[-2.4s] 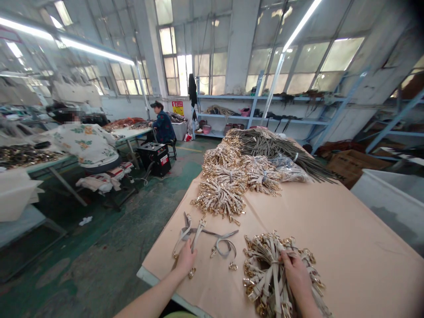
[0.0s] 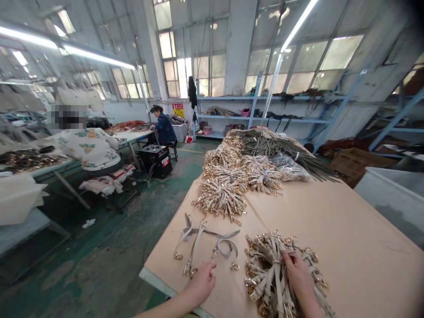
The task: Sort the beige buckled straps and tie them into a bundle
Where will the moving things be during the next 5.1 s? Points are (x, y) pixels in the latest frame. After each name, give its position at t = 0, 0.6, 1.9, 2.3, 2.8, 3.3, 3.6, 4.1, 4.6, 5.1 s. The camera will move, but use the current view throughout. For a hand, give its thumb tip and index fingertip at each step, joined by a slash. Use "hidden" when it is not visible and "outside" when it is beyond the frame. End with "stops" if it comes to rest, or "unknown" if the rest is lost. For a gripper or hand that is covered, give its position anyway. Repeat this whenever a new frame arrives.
large bundle of beige buckled straps: (280, 269) (279, 268) (277, 266) (278, 267) (282, 269) (275, 262) (271, 258) (268, 252) (271, 261) (277, 269)
left hand: (212, 278)/(216, 267) (211, 277)/(215, 266) (216, 283)/(220, 271) (241, 272)/(245, 263) (281, 247)/(284, 247) (276, 261)/(275, 267) (271, 255)/(272, 243) (271, 252)/(284, 252) (264, 250)/(264, 252) unknown
right hand: (284, 251)/(285, 256) (283, 250)/(284, 256) (281, 249)/(282, 254) (281, 248)/(281, 255) (283, 247)/(282, 250) (274, 246)/(278, 252) (276, 258)/(274, 254) (277, 255)/(276, 250) (284, 252)/(290, 260) (295, 254)/(293, 262)

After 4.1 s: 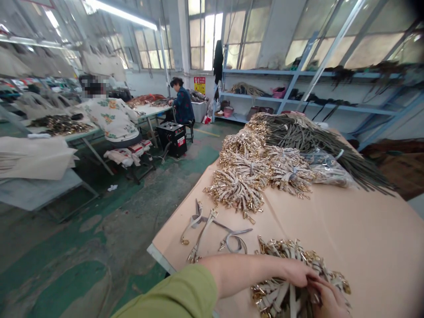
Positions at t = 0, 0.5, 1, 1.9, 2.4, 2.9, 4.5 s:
large bundle of beige buckled straps: (298, 281) (299, 293) (302, 299) (283, 276) (287, 281) (290, 296) (284, 286)
left hand: (302, 282)/(321, 287) (291, 276)/(290, 276) unknown
right hand: (315, 293)/(312, 284) (324, 290)/(330, 301) (336, 292)/(327, 297) (324, 283)/(318, 296) (320, 272)/(307, 281) (290, 285)/(296, 291) (283, 285)/(290, 294)

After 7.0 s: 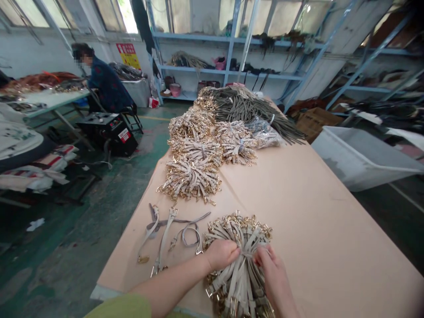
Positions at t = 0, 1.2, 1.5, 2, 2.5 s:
large bundle of beige buckled straps: (240, 263) (237, 295) (238, 317) (234, 315) (235, 306)
left hand: (239, 253)/(233, 256) (226, 264)/(229, 274) (237, 312)/(246, 310) (228, 293)/(227, 298) (231, 278)/(240, 278)
right hand: (257, 246)/(260, 260) (239, 268)/(238, 276) (234, 280)/(233, 277) (236, 292)/(237, 296) (238, 282)/(234, 275)

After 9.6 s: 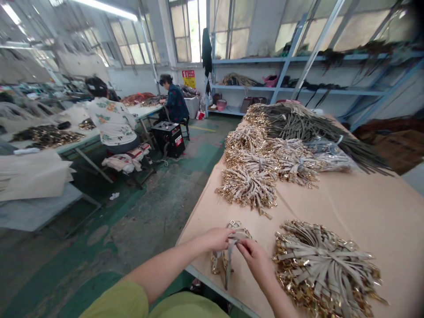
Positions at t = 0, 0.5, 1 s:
grey fabric tie strip: (231, 246) (223, 243) (236, 229)
left hand: (231, 244)/(236, 235) (229, 227)/(226, 233) (219, 223)/(222, 229)
right hand: (237, 243)/(236, 244) (223, 244)/(218, 236) (237, 227)/(230, 228)

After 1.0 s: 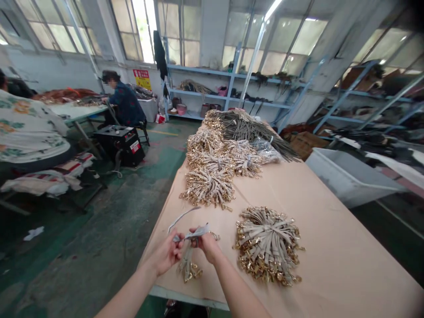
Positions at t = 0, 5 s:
small bunch of beige buckled straps: (191, 254) (218, 264)
grey fabric tie strip: (195, 232) (223, 260)
left hand: (178, 231)/(182, 236) (219, 245)/(216, 251)
right hand: (197, 230)/(190, 233) (226, 252)/(225, 254)

